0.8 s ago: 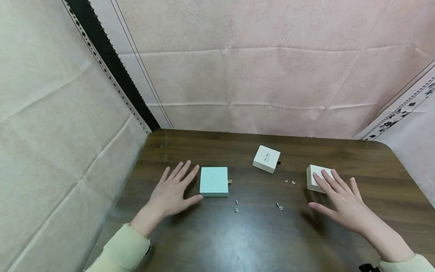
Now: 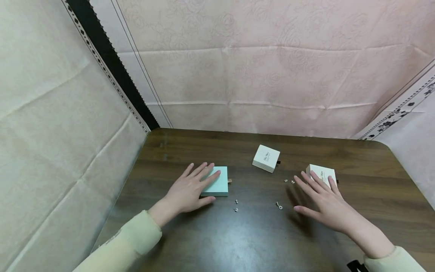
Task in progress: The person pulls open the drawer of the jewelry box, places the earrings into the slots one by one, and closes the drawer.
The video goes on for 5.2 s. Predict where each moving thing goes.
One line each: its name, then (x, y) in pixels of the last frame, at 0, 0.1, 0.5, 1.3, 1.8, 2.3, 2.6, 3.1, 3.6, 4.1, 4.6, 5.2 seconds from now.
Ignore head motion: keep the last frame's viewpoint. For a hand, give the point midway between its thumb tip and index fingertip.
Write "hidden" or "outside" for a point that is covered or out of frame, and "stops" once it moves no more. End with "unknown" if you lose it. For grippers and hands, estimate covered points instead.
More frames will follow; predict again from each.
mint green jewelry box with drawer: (215, 181) (215, 181) (215, 181) (215, 181) (215, 181) (213, 180) (212, 180) (211, 176) (209, 173) hidden hidden (208, 172)
right hand: (292, 193) (290, 193) (284, 199) (279, 202) (267, 203) (257, 193) (252, 187) (241, 181) (231, 173) (226, 171) (223, 172) (223, 173)

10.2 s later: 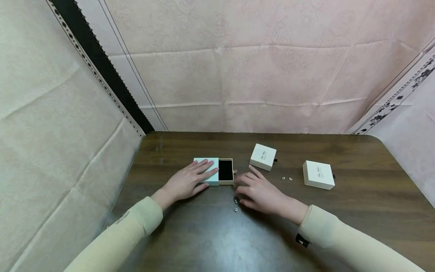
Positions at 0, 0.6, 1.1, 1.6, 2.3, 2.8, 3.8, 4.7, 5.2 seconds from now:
small silver earring: (236, 201) (236, 201) (236, 202) (236, 203) (236, 190) (233, 179) (225, 169) stops
right hand: (237, 198) (236, 202) (236, 204) (236, 205) (236, 190) (233, 179) (226, 168) stops

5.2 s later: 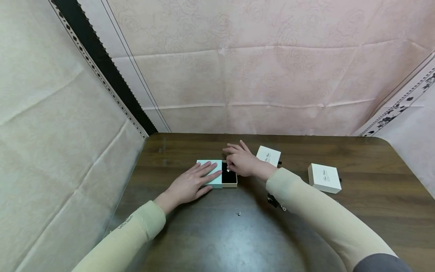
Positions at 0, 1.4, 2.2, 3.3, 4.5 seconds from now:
right hand: (229, 169) (234, 173) (237, 191) (238, 210) (235, 214)

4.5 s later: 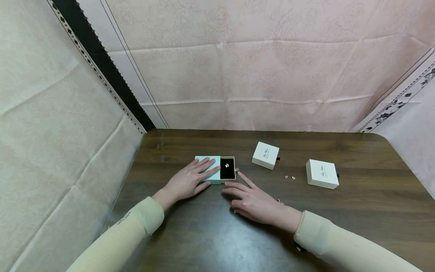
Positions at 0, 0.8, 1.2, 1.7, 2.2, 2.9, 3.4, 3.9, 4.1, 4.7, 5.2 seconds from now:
small silver earring: (235, 212) (235, 205) (235, 192) (234, 181) (229, 174) stops
right hand: (233, 210) (235, 205) (235, 191) (235, 180) (230, 174) (228, 173) (227, 173) (228, 172) (228, 172) (229, 167) (237, 167)

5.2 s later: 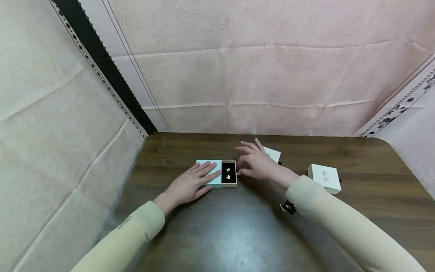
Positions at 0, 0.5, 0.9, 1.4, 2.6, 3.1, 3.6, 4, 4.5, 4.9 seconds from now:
right hand: (238, 171) (238, 175) (237, 175) (233, 175) (223, 176) (222, 176) (227, 175) (234, 173) (248, 163) (256, 158)

